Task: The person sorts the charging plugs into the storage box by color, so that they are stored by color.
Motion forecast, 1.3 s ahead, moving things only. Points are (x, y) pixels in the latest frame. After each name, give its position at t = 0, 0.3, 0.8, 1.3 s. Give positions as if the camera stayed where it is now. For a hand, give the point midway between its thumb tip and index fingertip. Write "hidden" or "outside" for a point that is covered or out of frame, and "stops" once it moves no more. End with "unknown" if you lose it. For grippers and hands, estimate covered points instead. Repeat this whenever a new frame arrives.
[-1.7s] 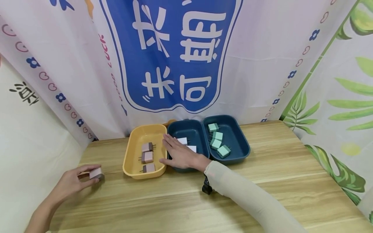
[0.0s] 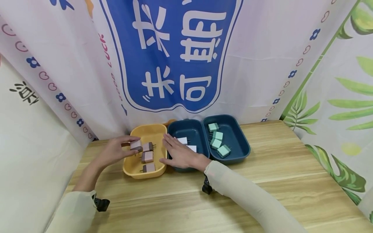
pink charging plug: (136, 146) (141, 144) (148, 146) hidden
left hand: (134, 146) (139, 145) (146, 146) unknown

